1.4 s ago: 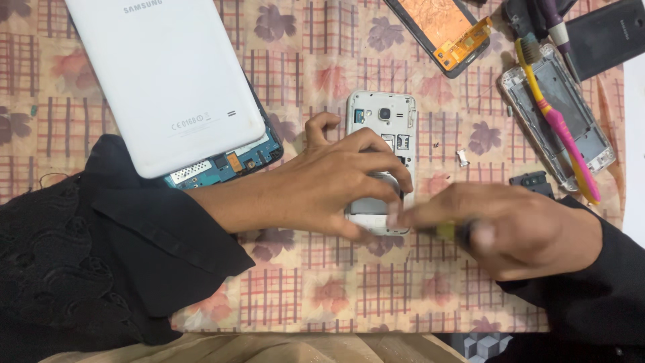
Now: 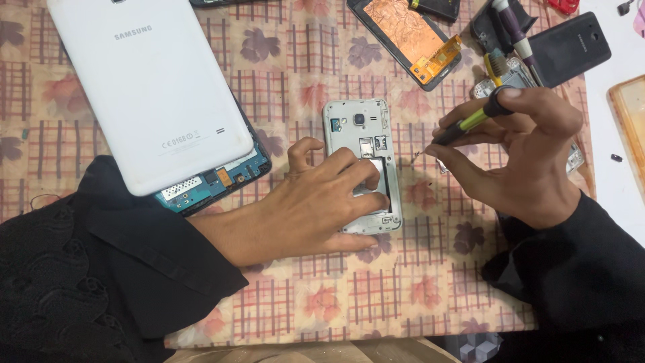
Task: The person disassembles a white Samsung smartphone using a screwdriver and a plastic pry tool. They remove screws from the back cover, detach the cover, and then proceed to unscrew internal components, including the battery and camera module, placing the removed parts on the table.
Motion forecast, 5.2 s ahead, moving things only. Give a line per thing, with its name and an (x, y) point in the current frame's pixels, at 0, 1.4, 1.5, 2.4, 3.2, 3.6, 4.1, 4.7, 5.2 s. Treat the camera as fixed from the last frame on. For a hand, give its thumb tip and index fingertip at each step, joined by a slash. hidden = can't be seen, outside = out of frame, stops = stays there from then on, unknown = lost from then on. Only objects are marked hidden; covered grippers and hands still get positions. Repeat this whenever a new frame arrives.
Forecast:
green and black screwdriver: (468, 122) (472, 185) (475, 189) (465, 242) (436, 236) (432, 228) (432, 228) (430, 230) (425, 237)
left hand: (368, 249)/(375, 212) (377, 226)/(375, 215) (378, 226)/(373, 215) (376, 225)/(373, 211) (369, 179)/(383, 172) (370, 178)/(382, 172) (369, 175)/(382, 171) stops
right hand: (437, 145)/(493, 105) (428, 209)/(530, 157) (429, 208)/(541, 156) (535, 261)/(440, 224) (503, 231)/(414, 228) (498, 216)/(406, 225) (497, 217)/(405, 225) (507, 219)/(406, 223) (491, 229)/(406, 230)

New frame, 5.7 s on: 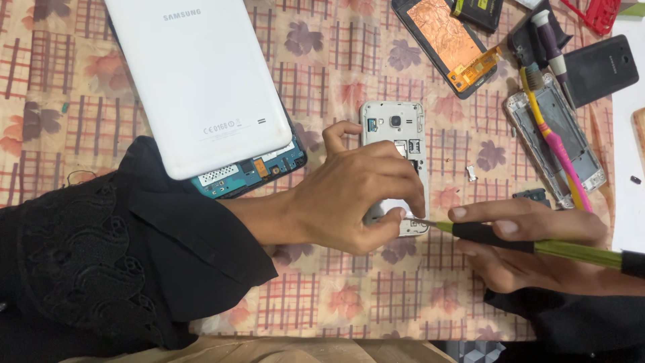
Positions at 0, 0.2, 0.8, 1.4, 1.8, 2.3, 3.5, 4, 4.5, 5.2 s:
green and black screwdriver: (534, 247) (544, 241) (555, 245) (545, 255) (496, 264) (463, 263) (439, 249) (444, 251) (447, 264) (435, 274)
left hand: (388, 215)/(407, 220) (387, 214)/(410, 219) (409, 213)/(422, 211) (405, 211)/(421, 215) (420, 192)/(431, 165) (416, 166)/(429, 162) (411, 149)/(427, 152) (409, 143)/(427, 149) stops
right hand: (471, 254)/(511, 214) (482, 255)/(514, 216) (494, 257)/(528, 212) (483, 257)/(507, 224) (453, 272)/(460, 236) (531, 278)/(435, 246) (433, 271)/(448, 250) (487, 262)/(418, 248) (434, 281)/(421, 228) (485, 313)/(420, 251)

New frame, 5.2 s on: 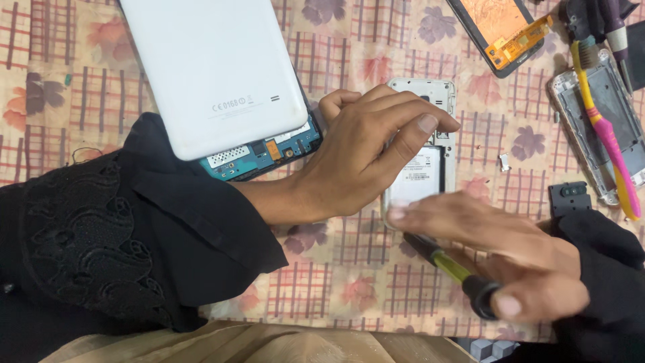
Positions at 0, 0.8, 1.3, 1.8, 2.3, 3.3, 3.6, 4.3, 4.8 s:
green and black screwdriver: (448, 266) (462, 238) (468, 243) (462, 233) (462, 253) (577, 219) (640, 100) (560, 104) (584, 163)
white smartphone with open back: (420, 154) (422, 154) (420, 155) (423, 155) (419, 153) (426, 158) (429, 179) (427, 179) (424, 175)
left hand: (432, 125)/(448, 130) (431, 124)/(446, 132) (429, 118)/(448, 129) (430, 117)/(451, 126) (427, 111)/(448, 123) (423, 169)/(436, 80) (416, 177)/(435, 100) (415, 179)/(436, 102) (438, 189)/(444, 170)
right hand: (500, 309)/(433, 241) (529, 264)/(435, 234) (488, 286)/(433, 230) (525, 238)/(427, 207) (531, 272)/(465, 209) (532, 213)/(557, 194) (590, 130)/(615, 100) (526, 127)/(628, 72) (518, 178)/(566, 143)

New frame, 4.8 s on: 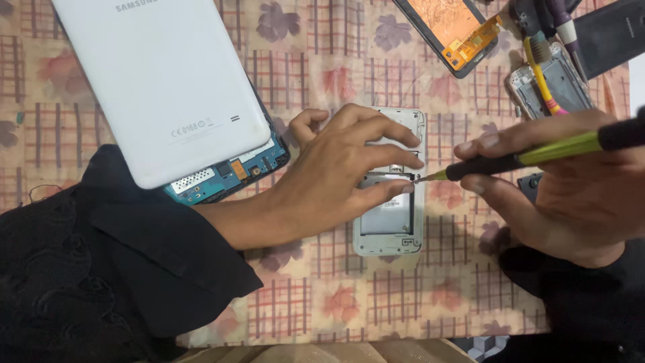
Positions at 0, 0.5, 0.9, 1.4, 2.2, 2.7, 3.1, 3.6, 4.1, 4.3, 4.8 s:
green and black screwdriver: (534, 156) (533, 167) (536, 179) (540, 203) (492, 108) (486, 106) (487, 97) (492, 103) (491, 103) (496, 104) (487, 103)
white smartphone with open back: (390, 182) (390, 182) (389, 183) (388, 185) (389, 197) (390, 198) (391, 199) (391, 199) (391, 199) (394, 201) (397, 203)
left hand: (406, 193)/(411, 173) (405, 191)/(411, 185) (405, 192)/(412, 186) (410, 208)/(428, 143) (390, 195)/(395, 111) (392, 193)/(396, 110) (390, 174)/(413, 135) (360, 338)/(382, 335) (400, 329)/(394, 311) (392, 289)/(395, 272) (400, 285)/(403, 271)
right hand: (478, 176)/(514, 139) (484, 185)/(575, 126) (485, 200)/(527, 151) (496, 227)/(493, 168) (458, 124)/(552, 77) (446, 136)/(541, 85) (453, 115)/(537, 59) (437, 128)/(543, 71) (446, 132)/(544, 88) (448, 133)/(559, 72) (448, 126)/(539, 93)

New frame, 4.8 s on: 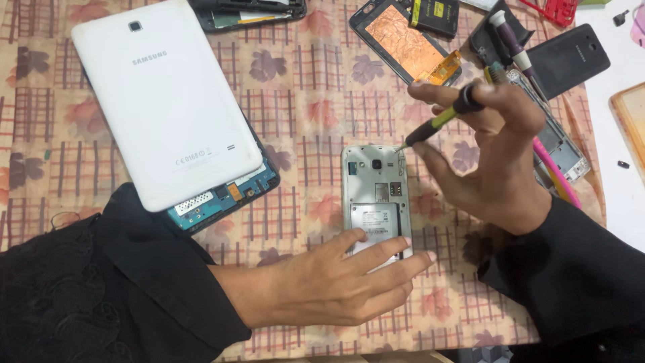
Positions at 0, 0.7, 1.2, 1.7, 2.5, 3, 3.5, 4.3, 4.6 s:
green and black screwdriver: (440, 120) (431, 120) (479, 111) (490, 159) (436, 220) (433, 239) (433, 241) (422, 230) (425, 234)
white smartphone with open back: (377, 213) (375, 214) (375, 214) (366, 171) (366, 167) (367, 166) (365, 169) stops
left hand: (390, 292)/(392, 279) (396, 333)/(434, 328) (395, 334)/(418, 342) (374, 249)/(363, 216) (374, 246)/(369, 209) (372, 248)/(367, 209) (369, 247)/(366, 214) (375, 242)/(364, 214) (371, 249)/(361, 215)
right hand: (417, 142)/(471, 109) (411, 152)/(464, 110) (428, 133)/(516, 86) (459, 185)/(540, 150) (413, 240)/(442, 194) (416, 252)/(437, 221) (406, 250)/(457, 229) (425, 241)/(456, 220) (412, 243)/(452, 231)

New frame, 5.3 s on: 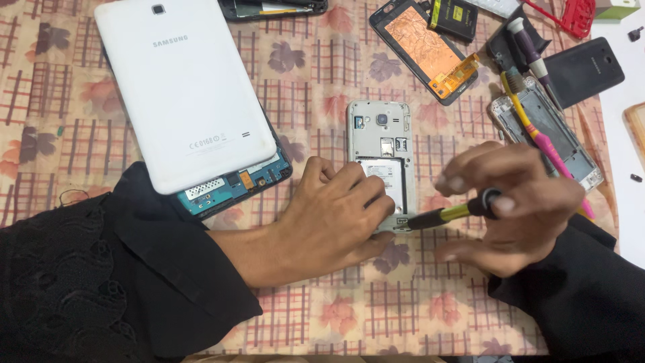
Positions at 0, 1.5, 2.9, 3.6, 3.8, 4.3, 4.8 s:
green and black screwdriver: (450, 214) (442, 225) (450, 241) (463, 242) (474, 239) (471, 241) (479, 232)
right hand: (452, 238)/(513, 201) (420, 239)/(459, 210) (432, 252)/(475, 240) (440, 247)/(480, 231) (442, 252)/(488, 236) (441, 244)/(507, 230) (452, 234)/(513, 222)

